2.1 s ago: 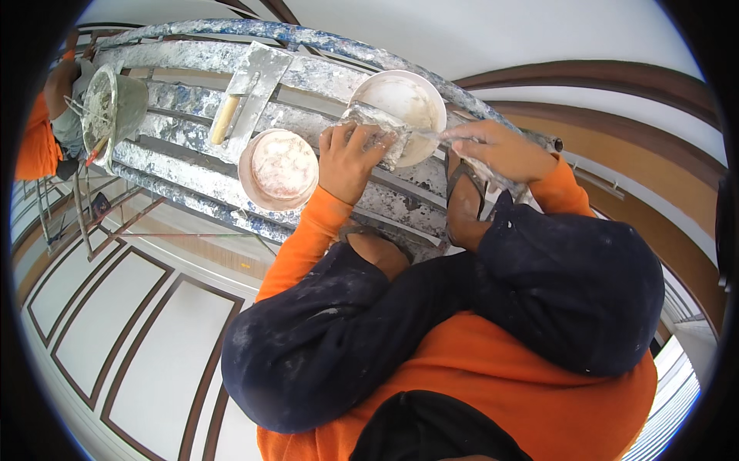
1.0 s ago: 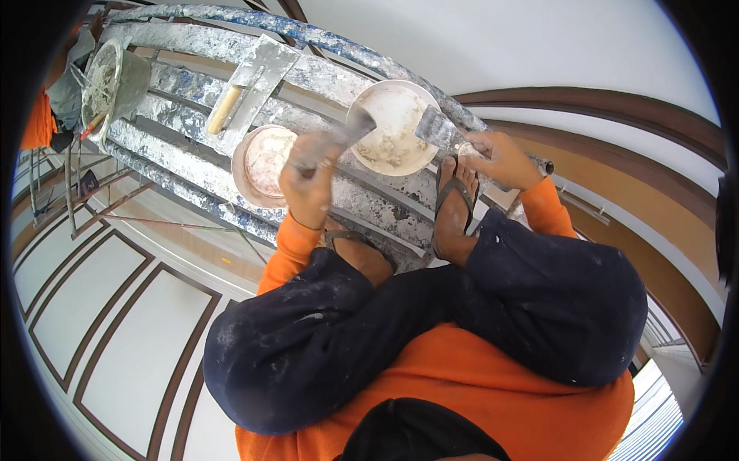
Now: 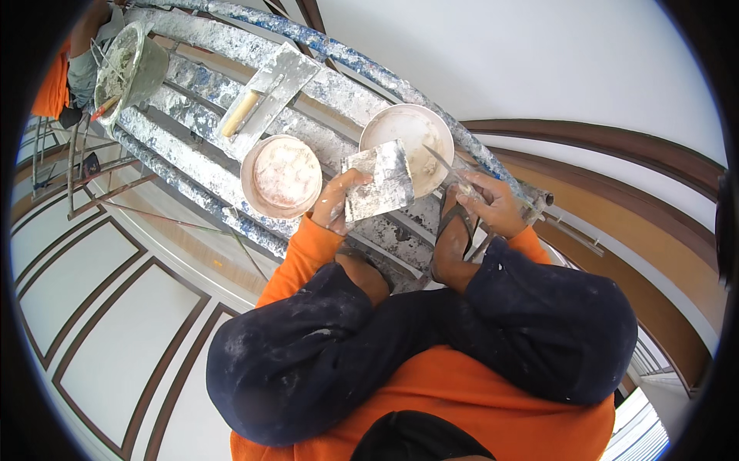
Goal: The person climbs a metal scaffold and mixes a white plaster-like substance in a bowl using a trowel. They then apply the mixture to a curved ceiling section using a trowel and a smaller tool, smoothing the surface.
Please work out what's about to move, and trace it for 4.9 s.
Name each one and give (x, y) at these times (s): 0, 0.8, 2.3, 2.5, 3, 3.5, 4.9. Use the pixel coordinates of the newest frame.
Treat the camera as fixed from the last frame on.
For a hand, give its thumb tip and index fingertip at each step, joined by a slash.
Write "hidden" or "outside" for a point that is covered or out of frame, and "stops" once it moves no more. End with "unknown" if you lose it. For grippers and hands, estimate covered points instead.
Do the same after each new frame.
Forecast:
wide square metal scraper: (378, 181) (396, 195) (372, 131) (367, 134) (373, 138) (360, 157) (273, 260)
narrow putty knife with handle: (455, 173) (434, 171) (497, 170) (477, 157) (478, 145) (447, 134) (212, 72)
white bowl with green patterned outside: (408, 148) (408, 148) (408, 148) (408, 148) (408, 148) (402, 150) (185, 108)
left hand: (364, 175)/(379, 168) (392, 188)/(394, 173) (363, 126)/(367, 125) (352, 132)/(357, 130) (359, 136)/(362, 128) (345, 153)/(341, 143) (265, 271)/(265, 265)
right hand: (460, 200)/(454, 177) (446, 188)/(440, 167) (501, 167)/(500, 169) (491, 167)/(482, 153) (495, 151)/(495, 141) (447, 146)/(452, 129) (209, 86)/(217, 67)

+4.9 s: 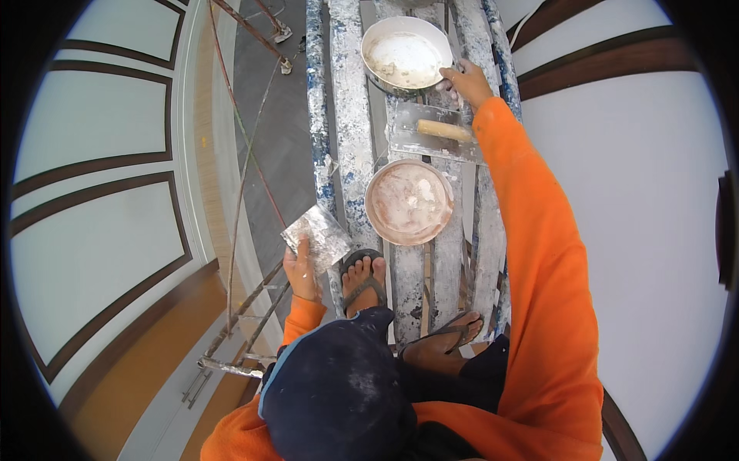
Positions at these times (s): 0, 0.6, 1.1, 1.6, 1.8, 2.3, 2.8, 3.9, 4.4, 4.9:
wide square metal scraper: (318, 237) (348, 203) (348, 192) (330, 206) (341, 202) (372, 197) (491, 195) (441, 235) (426, 237) (426, 220)
narrow putty knife with handle: (458, 71) (488, 191) (486, 190) (486, 189) (494, 176) (501, 193) stops
white bowl with green patterned outside: (406, 55) (414, 70) stops
pinkish bowl of plaster: (409, 202) (409, 202) (409, 202) (409, 202) (409, 202) (409, 202) (409, 202) (412, 226) (415, 228) (412, 223)
left hand: (302, 239)/(304, 232) (334, 209)/(336, 194) (333, 207)/(337, 199) (317, 200)/(326, 187) (324, 195)/(334, 181) (361, 219)/(361, 202) (367, 189)/(357, 174) (406, 259)/(389, 220) (412, 267)/(394, 221) (401, 249)/(388, 215)
right hand: (441, 72)/(452, 65) (485, 202)/(495, 181) (481, 198)/(498, 179) (481, 197)/(499, 179) (489, 186)/(505, 170) (408, 244)/(415, 217) (488, 205)/(485, 194) (445, 239)/(442, 216) (432, 235)/(433, 210) (428, 235)/(429, 208)

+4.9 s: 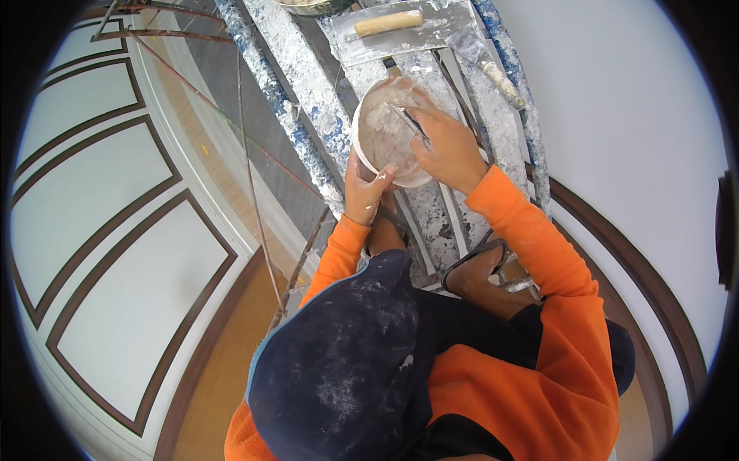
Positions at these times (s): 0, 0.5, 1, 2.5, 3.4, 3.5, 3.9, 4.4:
wide square metal scraper: (409, 123) (396, 137) (417, 122) (378, 137) (390, 129) (390, 134) (401, 123) (415, 113)
left hand: (394, 165)/(372, 135) (389, 164)/(369, 132) (388, 164)/(369, 134) (378, 158)/(361, 126) (384, 167)/(367, 136) (383, 168)/(366, 136) (384, 170)/(367, 140) (398, 173)/(373, 139)
right hand: (418, 139)/(407, 109) (411, 148)/(390, 123) (425, 138)/(410, 109) (397, 143)/(374, 129) (412, 140)/(388, 123) (410, 147)/(386, 129) (414, 141)/(399, 115) (417, 128)/(417, 118)

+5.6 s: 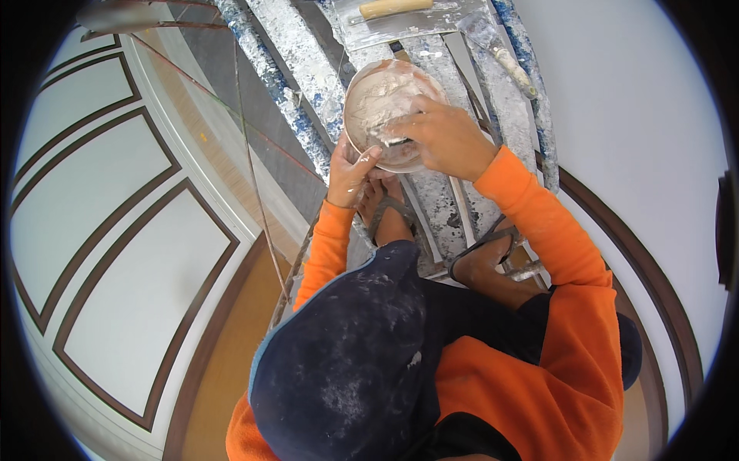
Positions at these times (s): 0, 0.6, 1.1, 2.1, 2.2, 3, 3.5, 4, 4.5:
wide square metal scraper: (394, 135) (405, 114) (400, 129) (413, 108) (415, 108) (416, 117) (419, 119) (413, 105) (407, 115)
right hand: (421, 140)/(391, 128) (422, 131)/(399, 114) (426, 135)/(398, 121) (430, 118)/(404, 102) (431, 118)/(406, 101) (424, 127)/(404, 108) (440, 123)/(412, 112) (426, 112)/(402, 97) (427, 123)/(402, 110)

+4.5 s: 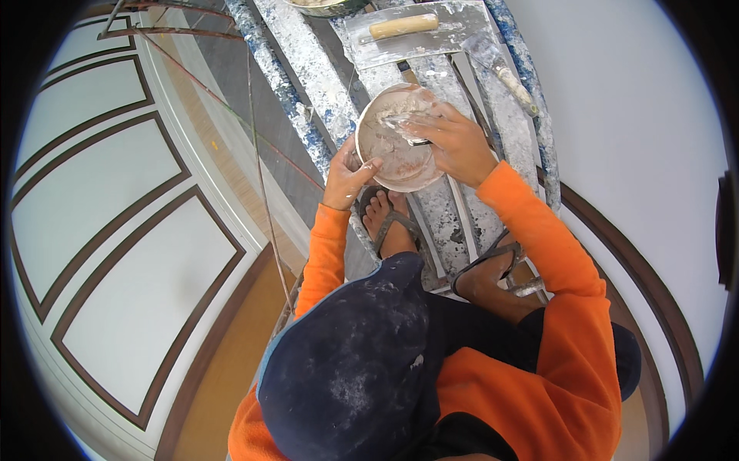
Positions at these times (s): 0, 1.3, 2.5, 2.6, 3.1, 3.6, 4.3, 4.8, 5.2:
wide square metal scraper: (413, 133) (417, 134) (352, 150) (352, 148) (341, 148) (331, 139) (341, 141) (369, 154) (372, 165)
narrow putty knife with handle: (502, 73) (502, 73) (502, 73) (504, 73) (488, 97) (415, 148) (441, 159) (461, 178) (466, 175)
pinkish bowl of plaster: (403, 137) (382, 127) stops
left hand: (380, 161)/(367, 129) (329, 153)/(322, 140) (331, 155)/(343, 141) (329, 151)/(345, 136) (324, 145)/(343, 131) (318, 137)/(332, 127) (318, 132)/(324, 119) (349, 142)/(356, 132) (356, 151)/(363, 141)
right hand: (432, 141)/(408, 128) (427, 131)/(421, 119) (509, 93)/(514, 65) (511, 94)/(515, 66) (497, 120)/(498, 96) (441, 167)/(430, 134) (470, 174)/(458, 145) (492, 187)/(480, 169) (492, 183)/(492, 178)

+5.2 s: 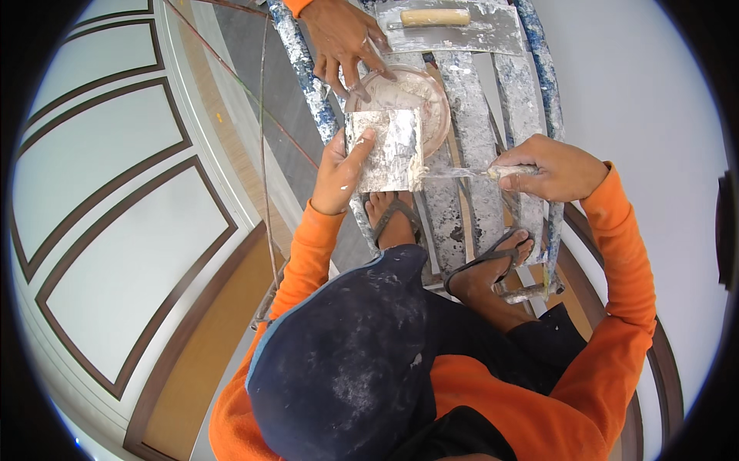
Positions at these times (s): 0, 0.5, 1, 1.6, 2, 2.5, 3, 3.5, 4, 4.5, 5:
wide square metal scraper: (386, 150) (385, 158) (360, 145) (374, 149) (350, 141) (346, 151) (393, 130) (580, 137) (635, 260) (635, 215) (656, 252)
narrow putty knife with handle: (483, 172) (498, 162) (472, 159) (428, 158) (452, 173) (443, 129) (447, 130) stops
rectangular trowel with wooden handle: (448, 27) (448, 27) (448, 27) (448, 27) (448, 27) (448, 27) (448, 27) (448, 27) (535, 27) outside hidden
left hand: (371, 134)/(379, 124) (365, 134)/(377, 123) (347, 152)/(346, 138) (372, 163)/(368, 150) (343, 154)/(340, 140) (331, 156)/(339, 141) (375, 145)/(378, 117) (481, 87)/(483, 76) (505, 16)/outside (621, 27)/(625, 22) unknown
right hand: (506, 184)/(505, 180) (522, 163)/(512, 169) (498, 171)/(486, 154) (469, 186)/(459, 166) (483, 178)/(467, 165) (476, 146)/(455, 131) (445, 178)/(448, 121) (607, 172)/(590, 140) (644, 283)/(648, 256) (651, 233)/(647, 199) (663, 270)/(667, 239)

